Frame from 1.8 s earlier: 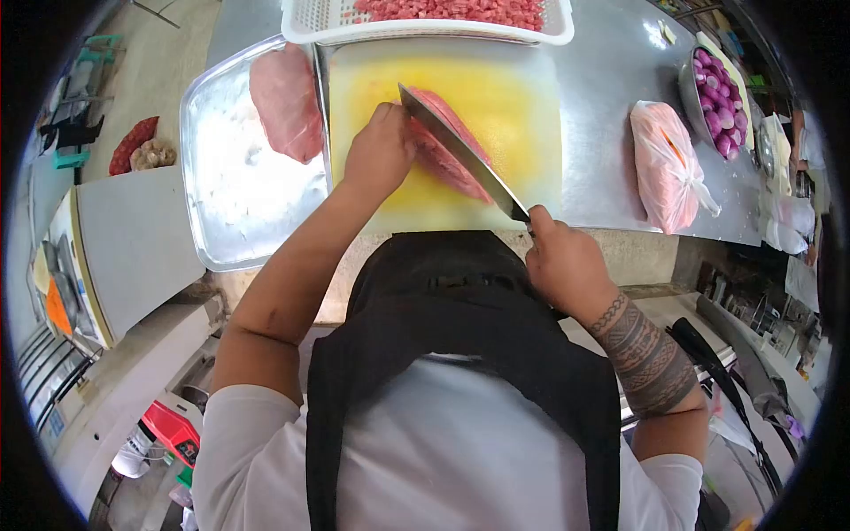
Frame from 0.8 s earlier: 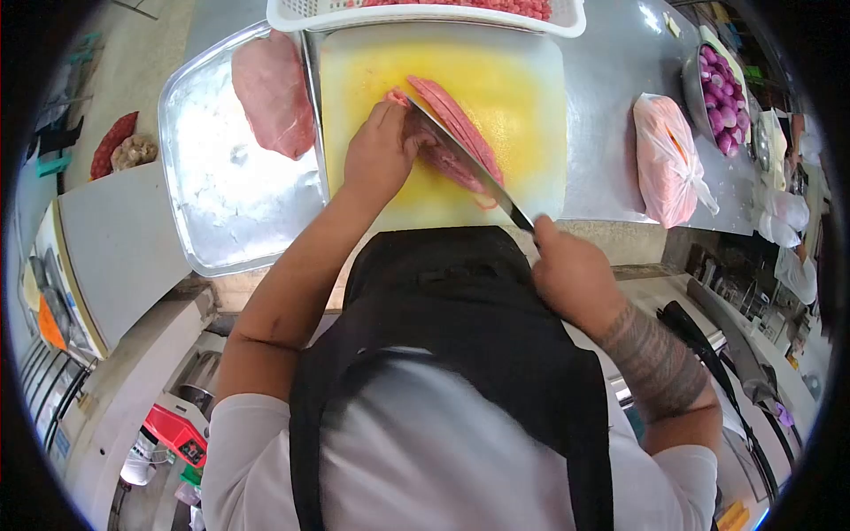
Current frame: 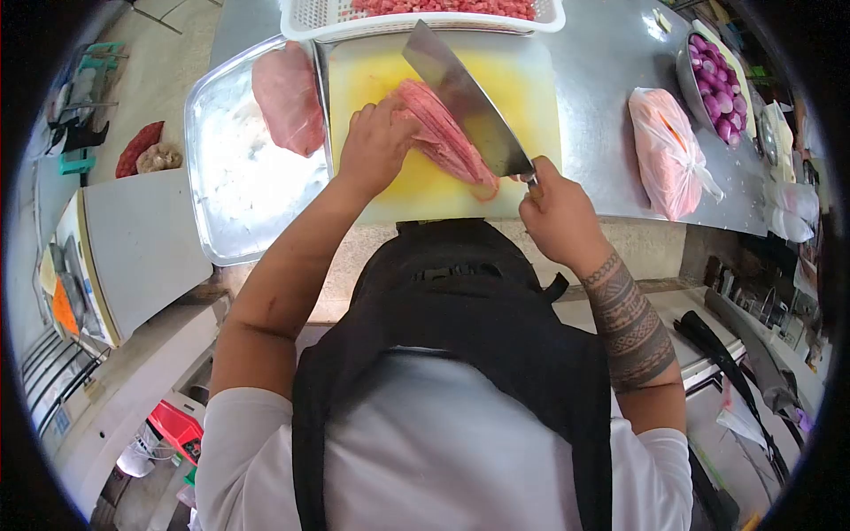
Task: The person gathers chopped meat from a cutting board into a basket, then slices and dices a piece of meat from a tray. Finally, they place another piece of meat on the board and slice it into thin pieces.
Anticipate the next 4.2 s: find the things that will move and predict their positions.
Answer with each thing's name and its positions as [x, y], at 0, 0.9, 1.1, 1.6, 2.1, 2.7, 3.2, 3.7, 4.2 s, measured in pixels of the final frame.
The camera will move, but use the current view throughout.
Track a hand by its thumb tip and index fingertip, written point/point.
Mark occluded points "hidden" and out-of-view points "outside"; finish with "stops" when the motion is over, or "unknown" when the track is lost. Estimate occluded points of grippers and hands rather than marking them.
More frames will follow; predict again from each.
steel cleaver with wooden handle: [473, 105] [396, 101] [418, 121] [446, 135] [405, 107] [415, 128] [375, 90] [494, 120] [471, 128]
pink raw meat strips and dice: [446, 137] [440, 119] [441, 126] [436, 138] [439, 123] [444, 125] [431, 108] [443, 134] [463, 146]
left hand: [411, 145]/[417, 121] [404, 128]/[401, 116] [405, 129]/[403, 115] [404, 127]/[399, 118] [403, 130]/[400, 121] [387, 120]/[381, 108] [390, 123]/[388, 104] [389, 86]/[378, 62] [442, 107]/[409, 74]
right hand: [526, 198]/[535, 179] [453, 165]/[453, 155] [481, 186]/[481, 168] [515, 217]/[516, 199] [465, 173]/[464, 152] [475, 201]/[474, 180] [428, 150]/[429, 131] [535, 210]/[543, 194] [511, 200]/[517, 188]

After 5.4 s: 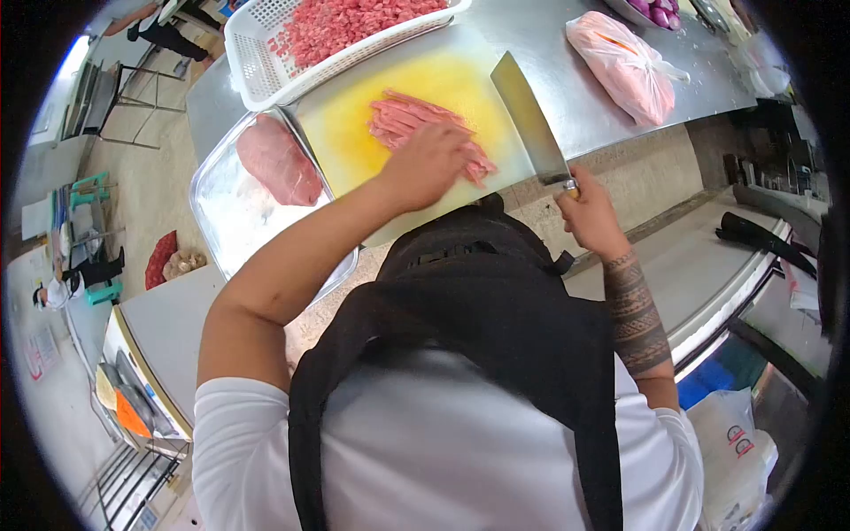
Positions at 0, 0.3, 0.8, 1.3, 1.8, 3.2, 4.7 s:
steel cleaver with wooden handle: [531, 122] [529, 125] [531, 125] [530, 111] [515, 109] [468, 114] [460, 103]
pink raw meat strips and dice: [422, 127] [419, 129] [435, 140] [397, 144] [389, 143] [371, 144] [371, 143]
left hand: [455, 171]/[464, 152] [481, 172]/[484, 153] [431, 166]/[437, 115] [432, 163]/[396, 118] [485, 155]/[463, 152] [421, 109]/[415, 98] [409, 116]/[404, 105]
right hand: [558, 194]/[561, 176] [535, 193]/[542, 179] [534, 190]/[541, 182] [533, 175]/[538, 172] [544, 174]/[548, 166] [510, 171]/[513, 154] [506, 163]/[511, 150]

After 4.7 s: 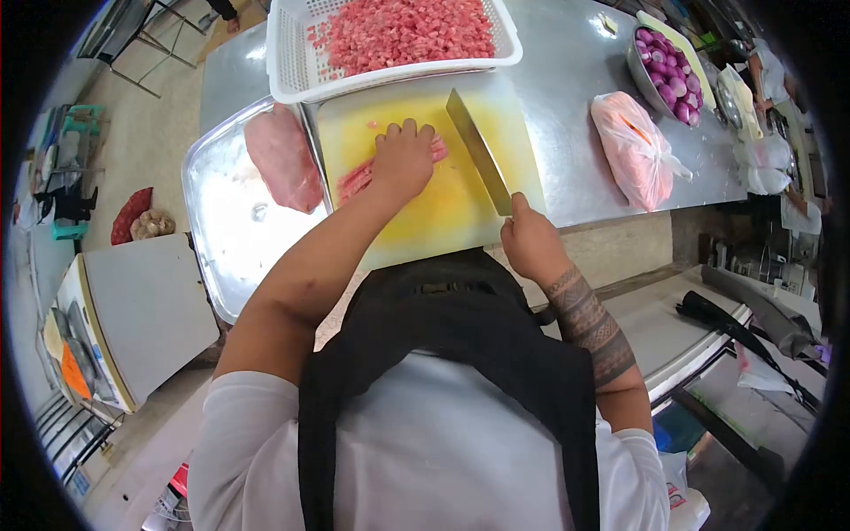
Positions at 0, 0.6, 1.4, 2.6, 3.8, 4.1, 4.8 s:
steel cleaver with wooden handle: [481, 155] [459, 166] [453, 157] [444, 151] [442, 167] [425, 140] [390, 131]
left hand: [429, 152]/[426, 140] [428, 153]/[424, 134] [364, 117]/[357, 109] [419, 159]/[406, 136] [417, 163]/[398, 144] [402, 162]/[394, 146] [401, 162]/[391, 149]
right hand: [508, 223]/[515, 211] [493, 235]/[497, 222] [484, 222]/[491, 212] [486, 212]/[488, 197] [492, 224]/[491, 204] [471, 199]/[474, 174] [439, 186]/[440, 165]

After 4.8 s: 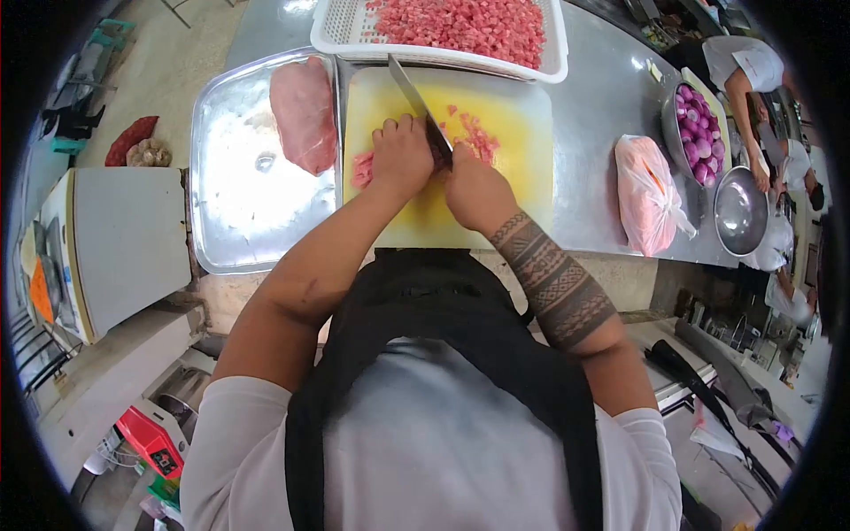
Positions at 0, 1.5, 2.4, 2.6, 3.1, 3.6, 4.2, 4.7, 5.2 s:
steel cleaver with wooden handle: [422, 113] [438, 157] [438, 148] [461, 149] [461, 149] [428, 117] [447, 143] [423, 129] [440, 132]
pink raw meat strips and dice: [398, 159] [432, 159] [411, 169] [406, 138] [434, 151] [435, 146] [431, 156] [432, 153] [424, 156]
left hand: [423, 147]/[416, 131] [419, 163]/[406, 134] [418, 185]/[400, 139] [417, 152]/[391, 108] [421, 145]/[415, 129] [420, 146]/[417, 131] [414, 151]/[412, 135] [413, 150]/[409, 134] [404, 150]/[403, 139]
right hand: [457, 180]/[463, 160] [472, 221]/[478, 207] [465, 214]/[474, 204] [483, 218]/[492, 209] [493, 218]/[501, 204] [461, 183]/[470, 168] [476, 210]/[486, 198] [461, 190]/[466, 177] [467, 197]/[476, 182]

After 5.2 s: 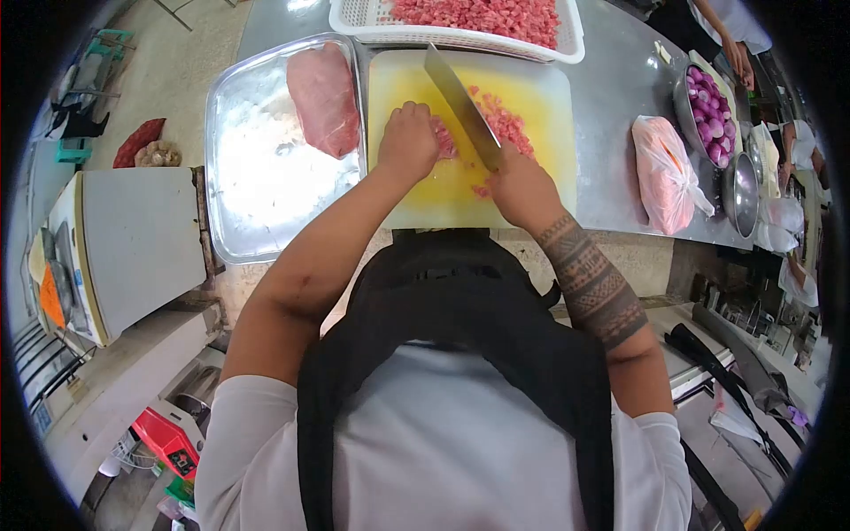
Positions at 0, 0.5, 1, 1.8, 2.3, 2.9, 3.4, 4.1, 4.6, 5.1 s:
steel cleaver with wooden handle: [466, 110] [433, 94] [421, 91] [424, 122] [415, 121] [396, 96] [396, 100] [396, 102] [393, 104] [505, 112]
pink raw meat strips and dice: [449, 137] [479, 125] [482, 123] [473, 131] [473, 134] [478, 131] [480, 136] [480, 138] [478, 141] [464, 152]
left hand: [428, 131]/[427, 120] [425, 134]/[425, 120] [421, 139]/[421, 124] [409, 145]/[411, 132] [407, 147]/[409, 137] [407, 149]/[409, 146] [403, 153]/[406, 151] [403, 155]/[403, 152] [407, 163]/[402, 161] [422, 233]/[414, 158]
right hand: [496, 174]/[503, 160] [469, 155]/[476, 143] [457, 150]/[463, 135] [464, 180]/[471, 165] [457, 180]/[462, 163] [434, 153]/[441, 137] [431, 159]/[437, 145] [424, 156]/[434, 144] [426, 163]/[434, 151] [506, 222]/[516, 204]

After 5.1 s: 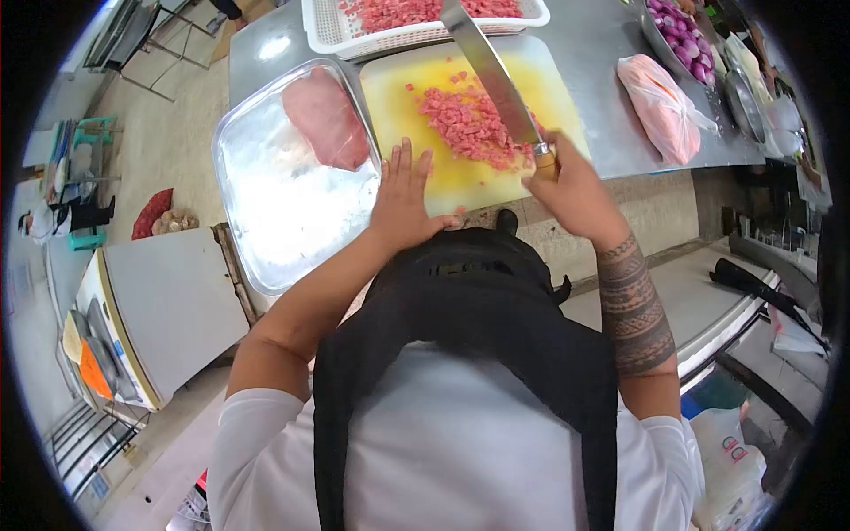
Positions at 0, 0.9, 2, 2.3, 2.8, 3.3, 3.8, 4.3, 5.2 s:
steel cleaver with wooden handle: [497, 80] [543, 168] [575, 145] [566, 126] [512, 133] [489, 137] [518, 35] [568, 168] [526, 92]
pink raw meat strips and dice: [471, 126] [503, 106] [477, 141] [485, 137] [486, 125] [484, 120] outside hidden hidden
left hand: [454, 220]/[427, 148] [475, 145]/[485, 97] [515, 109]/[522, 89] [486, 114]/[491, 88] [520, 184]/[501, 120] [512, 173]/[502, 118] outside [468, 182]/[470, 125] outside
right hand: [531, 180]/[534, 163] [589, 233]/[594, 210] [586, 218]/[577, 208] [598, 188]/[577, 184] [534, 202]/[525, 208] [502, 217]/[493, 206] [542, 75]/[529, 70] [583, 242]/[569, 231] [559, 193]/[549, 169]

